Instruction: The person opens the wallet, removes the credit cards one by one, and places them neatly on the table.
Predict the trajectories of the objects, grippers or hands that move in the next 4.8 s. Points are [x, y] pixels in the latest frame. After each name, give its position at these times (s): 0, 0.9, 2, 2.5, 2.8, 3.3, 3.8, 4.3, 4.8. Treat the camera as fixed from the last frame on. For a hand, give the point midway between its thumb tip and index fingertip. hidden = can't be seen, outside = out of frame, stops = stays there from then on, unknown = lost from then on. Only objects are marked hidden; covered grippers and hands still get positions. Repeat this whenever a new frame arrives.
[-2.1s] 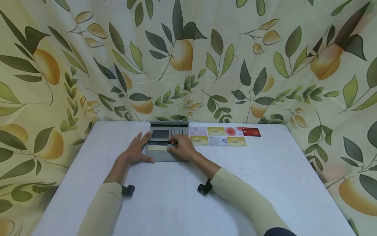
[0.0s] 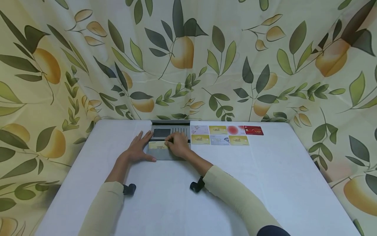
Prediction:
gold VIP card: [158, 145] [164, 141] [169, 142] [173, 141] [176, 141] [184, 141] [191, 141] [198, 141] [205, 139]
right hand: [172, 142] [178, 135] [178, 142] [183, 141] [187, 140] [193, 139] [201, 140] [208, 140] [215, 139]

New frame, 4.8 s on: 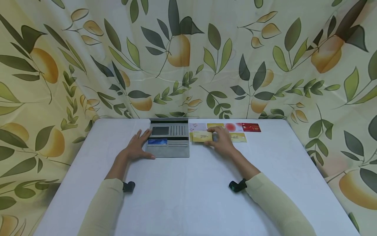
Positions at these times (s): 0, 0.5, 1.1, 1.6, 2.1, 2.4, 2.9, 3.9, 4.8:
gold VIP card: [203, 136] [211, 136] [221, 136] [226, 137] [230, 137] [235, 137] [241, 138] [251, 137] [257, 138]
right hand: [213, 136] [222, 136] [230, 135] [236, 136] [240, 136] [244, 137] [251, 137] [262, 137] [267, 137]

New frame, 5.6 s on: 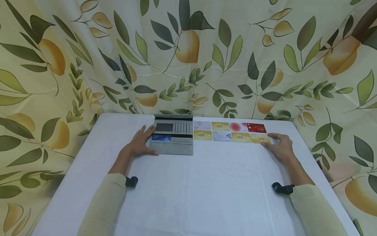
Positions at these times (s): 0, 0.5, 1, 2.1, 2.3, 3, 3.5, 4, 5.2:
right hand: [272, 138] [273, 137] [272, 137] [252, 134] [247, 134] [234, 135] [223, 137] [210, 140] [188, 142]

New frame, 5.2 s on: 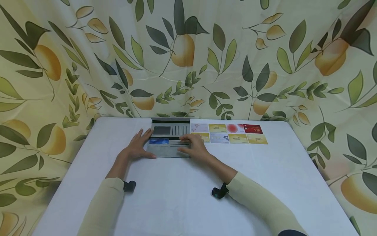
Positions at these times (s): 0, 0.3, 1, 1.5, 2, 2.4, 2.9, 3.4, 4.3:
blue VIP card: [159, 141] [159, 141] [159, 141] [159, 141] [159, 141] [159, 141] [163, 138] [164, 138] [168, 138]
right hand: [185, 144] [181, 144] [173, 141] [173, 141] [173, 140] [173, 138] [177, 133] [175, 138] [178, 138]

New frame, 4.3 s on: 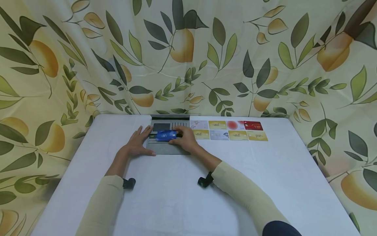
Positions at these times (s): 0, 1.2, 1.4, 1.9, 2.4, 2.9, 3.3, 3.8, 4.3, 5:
blue VIP card: [167, 136] [180, 139] [182, 140] [189, 140] [195, 142] [199, 143] [200, 145] stops
right hand: [178, 135] [191, 139] [193, 139] [200, 141] [205, 142] [210, 143] [212, 144] stops

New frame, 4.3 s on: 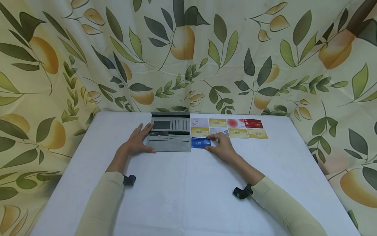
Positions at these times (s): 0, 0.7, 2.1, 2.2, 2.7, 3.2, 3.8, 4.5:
right hand: [213, 142] [213, 143] [192, 138] [190, 137] [183, 133] [177, 131] [172, 133] [172, 133]

